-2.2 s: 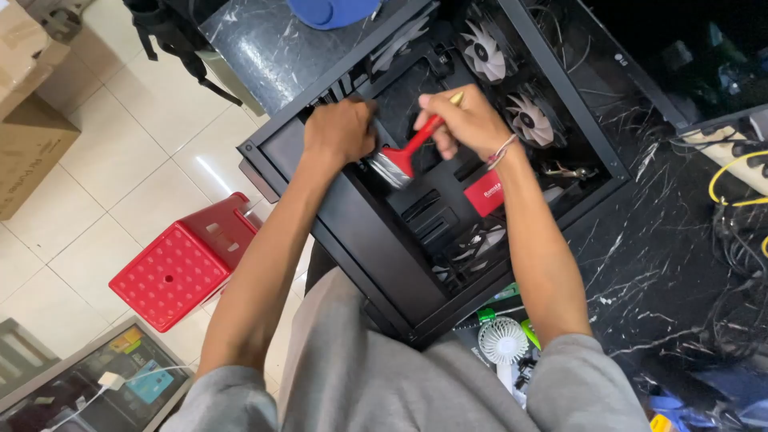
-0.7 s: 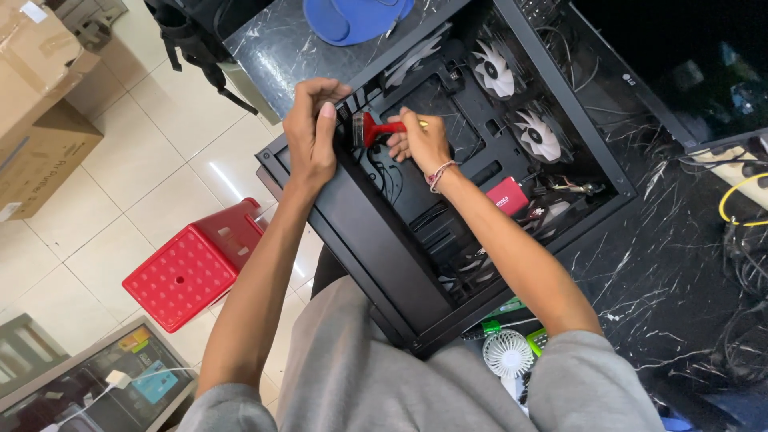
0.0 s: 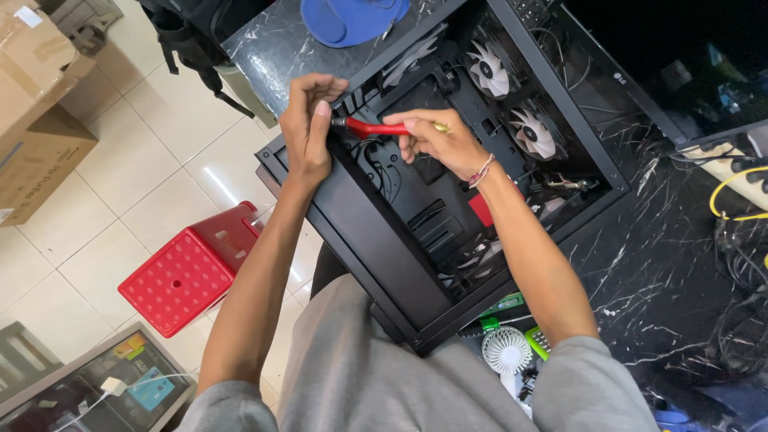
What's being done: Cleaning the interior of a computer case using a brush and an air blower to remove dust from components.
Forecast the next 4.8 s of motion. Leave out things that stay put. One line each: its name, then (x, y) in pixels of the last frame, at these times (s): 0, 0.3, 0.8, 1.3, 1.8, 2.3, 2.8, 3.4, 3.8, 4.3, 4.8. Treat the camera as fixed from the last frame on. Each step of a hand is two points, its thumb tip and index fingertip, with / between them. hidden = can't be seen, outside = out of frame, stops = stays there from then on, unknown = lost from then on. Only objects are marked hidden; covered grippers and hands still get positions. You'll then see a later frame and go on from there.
red-handled paintbrush: (374, 128) (413, 147) (430, 205) (457, 231) (450, 232) (452, 226) (474, 179) (491, 123) (488, 112) (482, 113) (453, 117)
left hand: (323, 105)/(330, 81) (366, 119)/(377, 99) (452, 171)/(455, 164) (468, 183)/(458, 184) (448, 208)/(446, 197) (436, 207)/(434, 197) (450, 187)/(447, 182) (450, 164)/(445, 163) (451, 149)/(445, 154) (450, 136)/(443, 137) (425, 131)/(425, 125)
right hand: (405, 125)/(384, 120) (442, 128)/(423, 134) (429, 191)/(428, 204) (452, 188)/(458, 221) (451, 203)/(452, 228) (455, 222)/(452, 237) (468, 193)/(466, 199) (483, 138)/(486, 125) (477, 129)/(481, 113) (465, 133)/(473, 113) (426, 137)/(446, 119)

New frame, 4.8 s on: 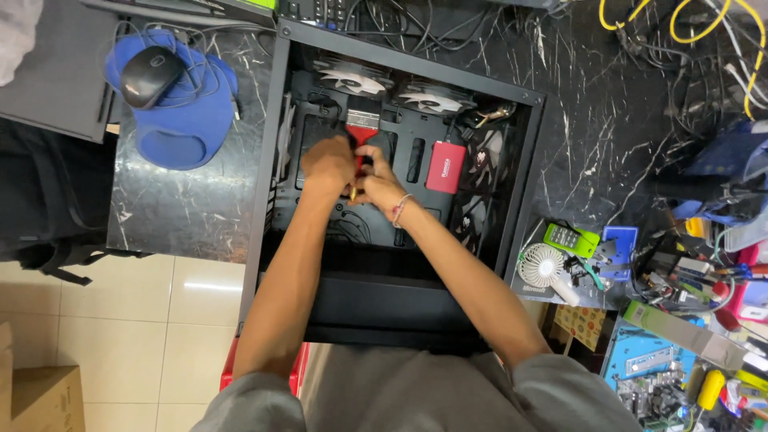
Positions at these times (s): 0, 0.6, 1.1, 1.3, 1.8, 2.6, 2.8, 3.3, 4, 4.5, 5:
red-handled paintbrush: (360, 146) (347, 137) (333, 164) (326, 128) (328, 136) (322, 195) (307, 224) (362, 250) (404, 245) (432, 241) (413, 196)
left hand: (348, 175)/(342, 168) (347, 177)/(336, 175) (334, 198)/(323, 192) (333, 200)/(323, 203) (333, 216)/(319, 205) (351, 256)/(344, 253) (331, 252)/(324, 242) (313, 255)/(327, 227) (418, 226)/(415, 223) (402, 222)/(392, 213) (388, 222)/(383, 216)
right hand: (354, 182)/(355, 151) (351, 172)/(346, 142) (354, 194)/(338, 171) (345, 160)/(325, 137) (347, 165)/(328, 138) (350, 205)/(324, 195) (332, 228)/(314, 226) (378, 258)/(367, 257) (449, 203)/(453, 192) (439, 245)/(430, 238) (426, 227)/(419, 207)

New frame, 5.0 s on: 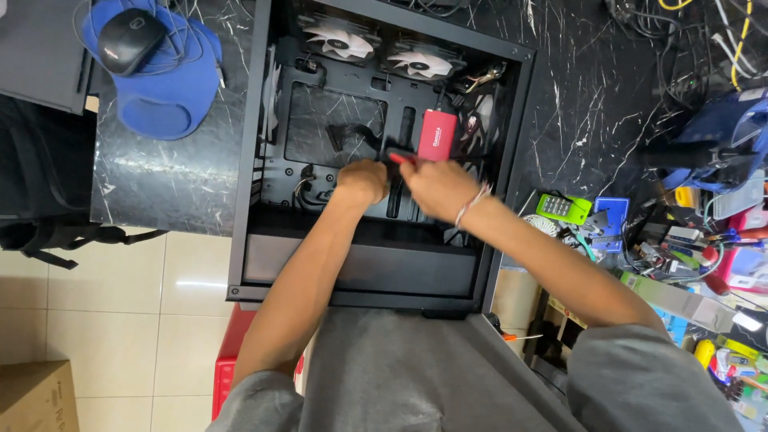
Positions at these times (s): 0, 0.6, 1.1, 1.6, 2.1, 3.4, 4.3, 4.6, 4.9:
red-handled paintbrush: (401, 160) (409, 175) (440, 123) (472, 83) (480, 79) (475, 225) (489, 104) (485, 97) (461, 98)
left hand: (378, 191)/(372, 187) (387, 191)/(380, 179) (412, 180)/(404, 157) (416, 178)/(412, 178) (418, 172)/(408, 177) (451, 191)/(452, 189) (422, 168)/(418, 163) stops
right hand: (414, 191)/(408, 171) (418, 178)/(409, 171) (430, 151)/(433, 138) (456, 85)/(469, 88) (464, 77)/(485, 86) (458, 204)/(475, 218) (457, 127)/(461, 131) (458, 125)/(457, 129) (443, 126)/(431, 131)

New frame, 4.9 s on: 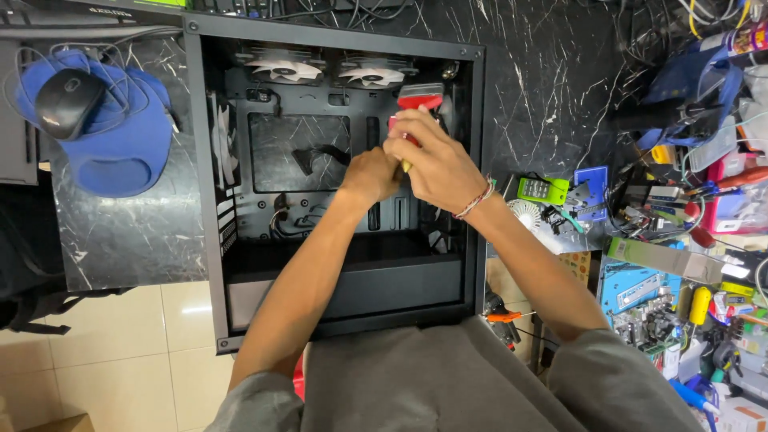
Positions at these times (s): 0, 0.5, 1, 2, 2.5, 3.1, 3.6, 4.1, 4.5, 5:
red-handled paintbrush: (415, 118) (368, 91) (240, 100) (279, 202) (269, 263) (275, 330) (274, 304) (334, 282) (432, 267) (424, 306)
left hand: (393, 181)/(387, 175) (338, 149)/(333, 140) (295, 163)/(291, 156) (283, 264)/(283, 261) (164, 352)/(196, 314) (142, 388)/(173, 341) (166, 385)/(196, 337) (249, 344)/(284, 306) (355, 284)/(384, 268) (320, 261)/(354, 249)
right hand: (402, 148)/(392, 154) (351, 122)/(339, 125) (244, 123)/(232, 127) (320, 226)/(335, 221) (317, 267)/(325, 255) (322, 323)/(327, 309) (290, 292)/(283, 263) (338, 259)/(324, 243) (412, 232)/(421, 238) (378, 321)/(406, 313)

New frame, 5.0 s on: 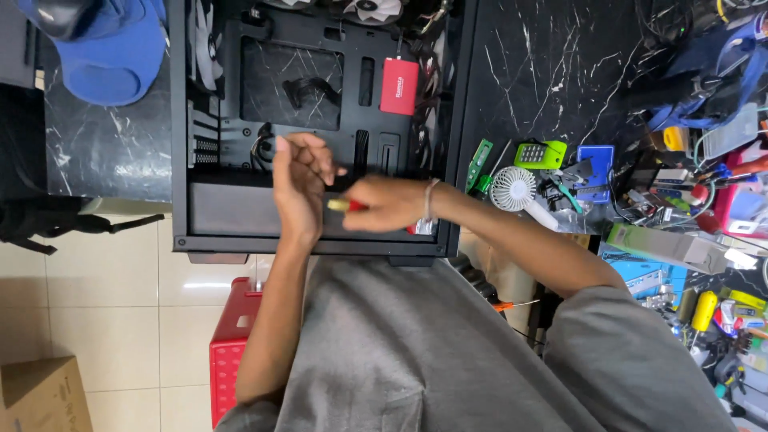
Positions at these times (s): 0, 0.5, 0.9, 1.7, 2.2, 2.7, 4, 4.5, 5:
red-handled paintbrush: (386, 216) (390, 178) (400, 121) (386, 82) (335, 133) (354, 121) (325, 61) (307, 47) (313, 48)
left hand: (277, 140)/(318, 144) (344, 98)/(379, 125) (353, 43)/(383, 83) (327, 35)/(359, 67) (302, 86)/(306, 102) (317, 157)/(313, 160) (311, 93)/(305, 94) (308, 95)/(305, 101) (306, 100)/(302, 103)
right hand: (336, 224)/(367, 222) (343, 213)/(368, 210) (353, 146)/(377, 146) (385, 67)/(386, 76) (328, 119)/(349, 134) (359, 115)/(354, 122) (334, 82)/(324, 65) (318, 82)/(303, 57) (319, 84)/(307, 62)

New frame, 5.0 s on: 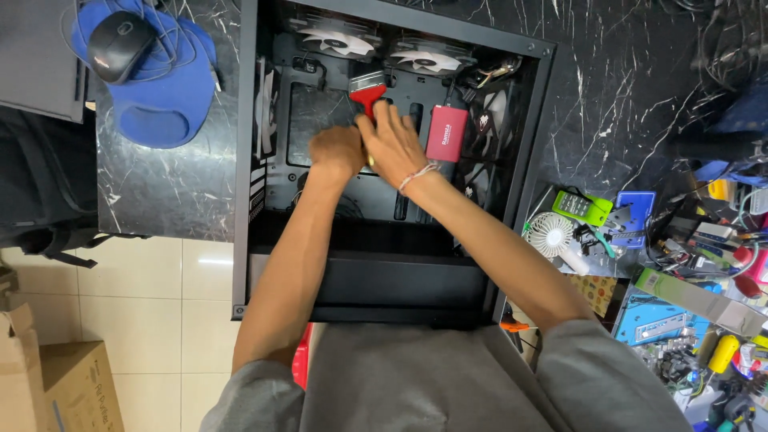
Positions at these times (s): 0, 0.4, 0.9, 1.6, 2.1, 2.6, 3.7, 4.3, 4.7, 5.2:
red-handled paintbrush: (368, 108) (373, 105) (384, 84) (308, 80) (498, 112) (497, 111) (495, 120) (485, 115) (502, 118) (482, 122)
left hand: (354, 153)/(349, 151) (347, 154)/(340, 152) (345, 143)/(341, 136) (335, 116)/(336, 122) (453, 130)/(453, 121) (444, 125)/(439, 120) (437, 126)/(432, 120) (433, 127)/(429, 122) (433, 126)/(429, 122) (426, 102)/(421, 72)
right hand: (371, 142)/(362, 122) (369, 141)/(363, 117) (378, 100)/(375, 82) (322, 127)/(291, 102) (471, 148)/(476, 119) (476, 132)/(484, 112) (474, 136)/(483, 123) (470, 131)/(479, 125) (481, 131)/(492, 127) (466, 142)/(473, 129)

